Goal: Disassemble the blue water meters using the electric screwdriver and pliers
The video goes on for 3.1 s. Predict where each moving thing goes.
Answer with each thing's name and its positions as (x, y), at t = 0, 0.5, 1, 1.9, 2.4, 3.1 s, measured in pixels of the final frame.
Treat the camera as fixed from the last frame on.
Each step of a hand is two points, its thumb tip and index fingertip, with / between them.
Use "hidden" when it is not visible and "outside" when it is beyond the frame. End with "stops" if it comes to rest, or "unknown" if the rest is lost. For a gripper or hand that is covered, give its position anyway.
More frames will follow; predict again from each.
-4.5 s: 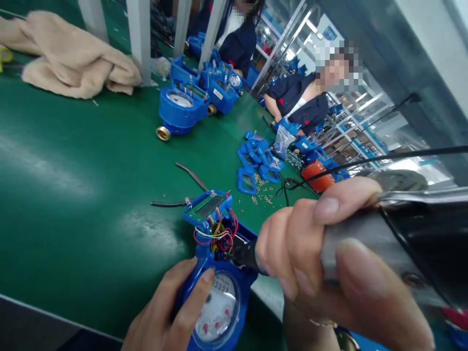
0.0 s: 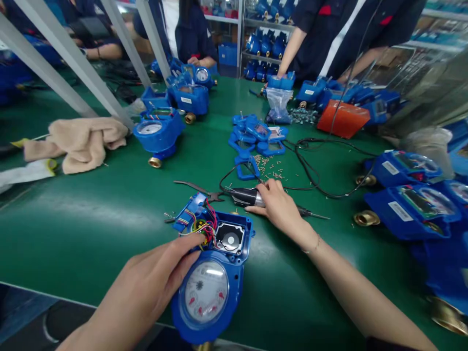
open blue water meter with wires: (212, 273) (218, 272) (221, 268) (219, 273) stops
left hand: (198, 261)/(203, 238) (205, 246)/(218, 241) (207, 250)/(219, 247) unknown
right hand: (250, 205)/(257, 192) (220, 274)/(226, 217) (225, 278)/(229, 218) (224, 281)/(230, 219) (226, 278)/(231, 219) (226, 277)/(230, 218)

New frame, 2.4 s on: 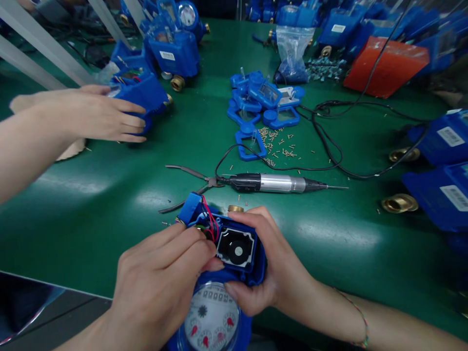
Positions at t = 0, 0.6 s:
left hand: (209, 247)/(212, 260) (210, 239)/(212, 251)

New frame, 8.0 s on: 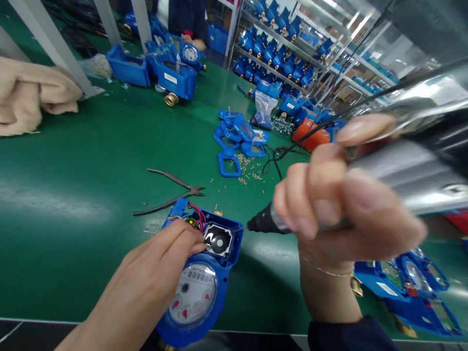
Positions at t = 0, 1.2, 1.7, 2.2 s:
open blue water meter with wires: (199, 275) (194, 276) (193, 282) (221, 236)
left hand: (190, 255)/(201, 248) (201, 224)/(205, 235) (199, 226)/(204, 238) (219, 236)/(206, 234)

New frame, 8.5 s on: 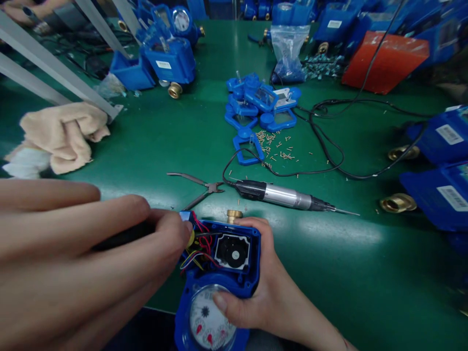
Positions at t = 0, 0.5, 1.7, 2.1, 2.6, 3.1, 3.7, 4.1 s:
open blue water meter with wires: (218, 288) (216, 293) (217, 293) (217, 299) (208, 314) (209, 298) stops
yellow and black hand screwdriver: hidden (142, 180) (153, 188) stops
black module with white rim: (233, 253) (233, 253) (233, 253) (231, 252) (234, 249) (223, 199) (212, 194) (196, 203)
right hand: (216, 299)/(239, 226) (217, 298)/(240, 224) (214, 298)/(240, 223) (214, 300)/(237, 229) (218, 276)/(220, 236) (216, 223)/(214, 192) (206, 208)/(203, 186) (224, 206)/(227, 188)

